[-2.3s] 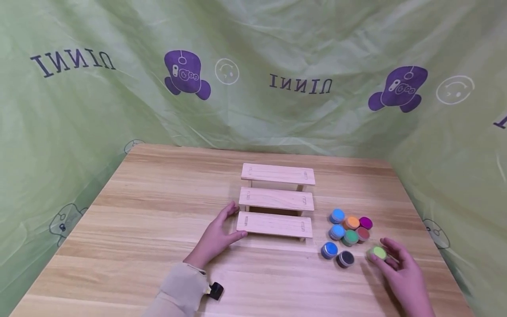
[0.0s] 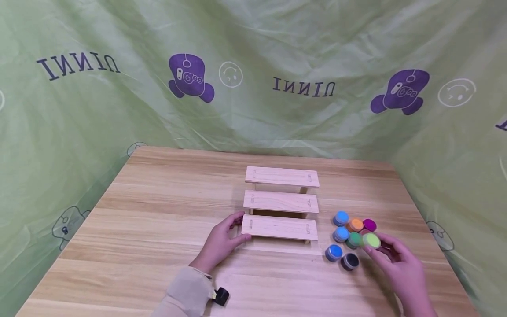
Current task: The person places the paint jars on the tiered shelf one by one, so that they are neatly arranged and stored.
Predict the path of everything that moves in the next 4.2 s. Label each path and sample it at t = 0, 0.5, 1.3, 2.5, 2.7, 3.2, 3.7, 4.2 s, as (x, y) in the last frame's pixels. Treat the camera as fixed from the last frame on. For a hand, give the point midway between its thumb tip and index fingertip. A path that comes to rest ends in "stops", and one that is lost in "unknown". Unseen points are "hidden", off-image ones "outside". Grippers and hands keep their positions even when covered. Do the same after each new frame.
lime green paint jar: (370, 242) (343, 225) (316, 201) (285, 181) (281, 180) (269, 176) (262, 172) (258, 170)
right hand: (372, 242) (343, 225) (316, 201) (285, 182) (280, 179) (268, 176) (261, 173) (257, 170)

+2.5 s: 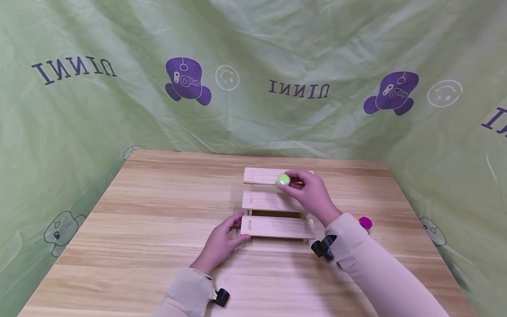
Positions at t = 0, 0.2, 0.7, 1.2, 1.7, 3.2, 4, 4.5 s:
lime green paint jar: (283, 181) (278, 180) (267, 176) (260, 173) (256, 171) stops
right hand: (283, 182) (278, 179) (265, 176) (259, 174) (255, 171) (263, 173) (275, 177) (282, 182)

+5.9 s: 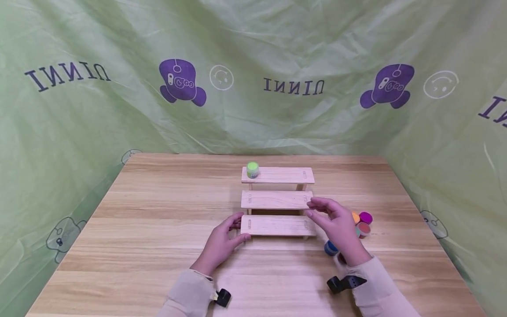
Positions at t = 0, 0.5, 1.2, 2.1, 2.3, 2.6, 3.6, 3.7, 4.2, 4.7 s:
black paint jar: (342, 258) (342, 258) (342, 258) (342, 258) (348, 255) (349, 255) (353, 254) (353, 253) (352, 247) (346, 240)
right hand: (310, 207) (320, 218) (339, 231) (351, 244) (352, 246) (352, 250) (353, 253) (354, 252) (353, 247) (348, 240)

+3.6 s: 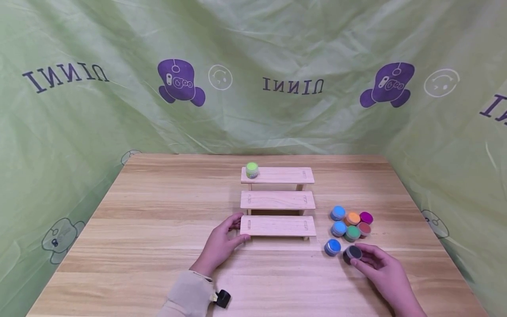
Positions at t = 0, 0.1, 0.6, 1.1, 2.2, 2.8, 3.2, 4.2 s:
black paint jar: (353, 254) (353, 254) (352, 248) (346, 240) (324, 218) (315, 203) (308, 195) (293, 182)
right hand: (353, 253) (354, 253) (353, 247) (348, 241) (326, 218) (316, 203) (308, 196) (293, 182)

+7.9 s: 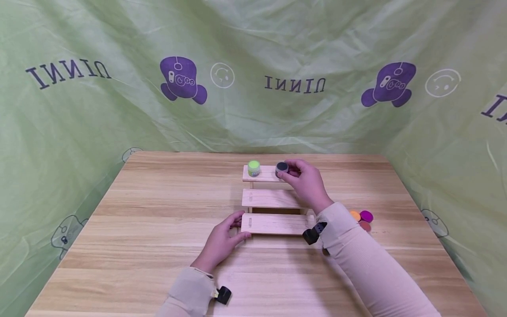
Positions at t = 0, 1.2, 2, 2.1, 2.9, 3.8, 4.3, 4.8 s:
right hand: (281, 169) (287, 170) (306, 185) (306, 186) (317, 201) (323, 220) (327, 229) (331, 235)

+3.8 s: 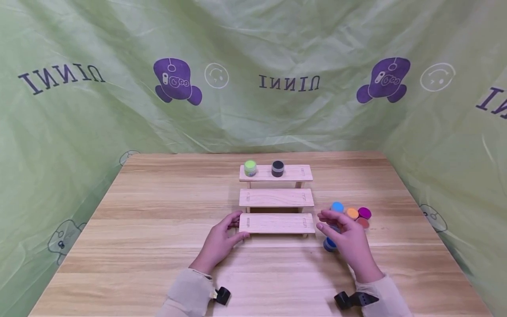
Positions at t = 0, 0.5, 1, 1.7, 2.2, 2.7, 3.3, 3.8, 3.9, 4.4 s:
dark blue paint jar: (330, 244) (330, 244) (330, 244) (330, 244) (331, 243) (331, 243) (330, 241) (330, 234) (329, 233) (329, 225)
right hand: (320, 218) (325, 227) (329, 233) (329, 238) (330, 243) (332, 245) (331, 241) (331, 236) (330, 234) (331, 225)

